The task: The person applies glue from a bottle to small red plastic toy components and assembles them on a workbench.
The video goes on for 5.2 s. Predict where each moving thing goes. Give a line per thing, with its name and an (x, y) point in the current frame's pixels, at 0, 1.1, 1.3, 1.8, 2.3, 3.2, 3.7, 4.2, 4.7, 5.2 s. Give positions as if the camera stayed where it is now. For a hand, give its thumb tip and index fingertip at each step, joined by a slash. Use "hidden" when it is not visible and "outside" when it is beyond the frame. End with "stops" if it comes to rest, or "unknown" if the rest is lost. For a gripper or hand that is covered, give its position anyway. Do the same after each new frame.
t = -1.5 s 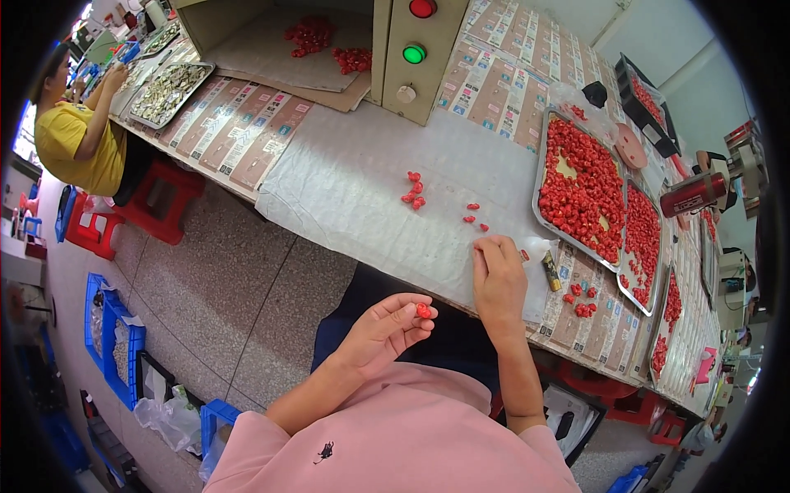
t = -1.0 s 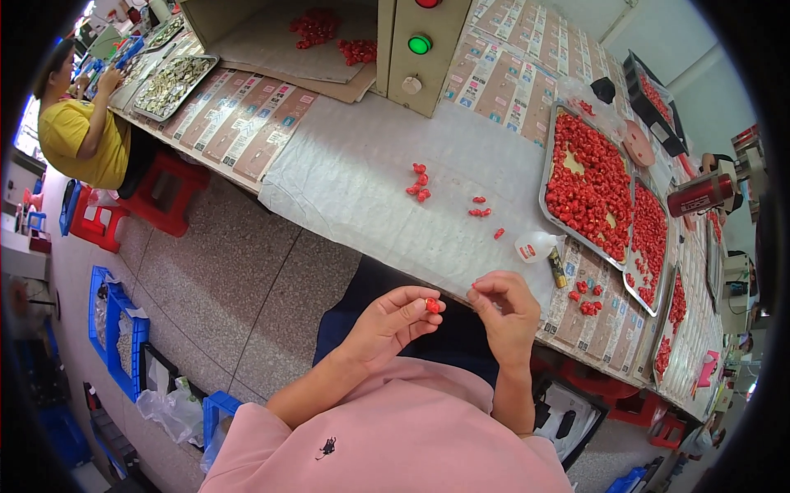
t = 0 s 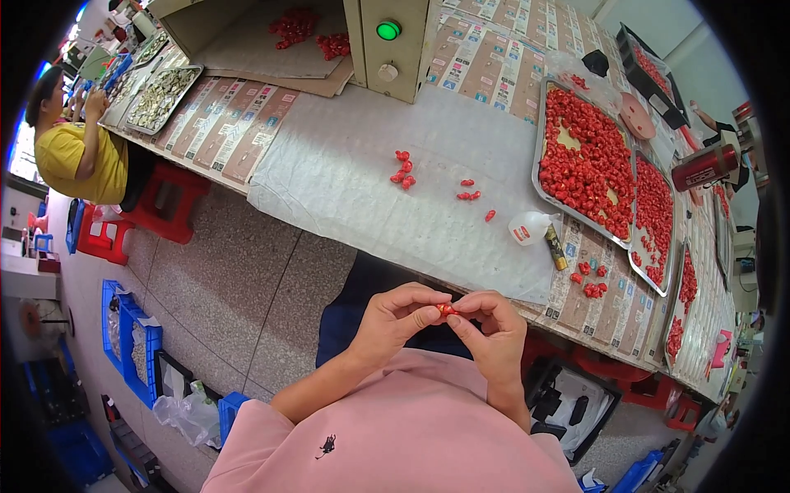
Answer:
small red plastic toy piece: (444, 309) (443, 315) (443, 316) (447, 317) (448, 321) (449, 329) stops
left hand: (437, 311)/(447, 299) (439, 323)/(446, 307) (440, 323)/(447, 305) (442, 322)/(449, 307) (444, 324)/(451, 307) (444, 333)/(452, 319) (445, 338)/(454, 322) stops
right hand: (453, 319)/(461, 306) (450, 323)/(463, 320) (449, 323)/(463, 323) (451, 325)/(463, 319) (460, 325)/(462, 315) (457, 330)/(459, 326) (459, 333)/(462, 331) stops

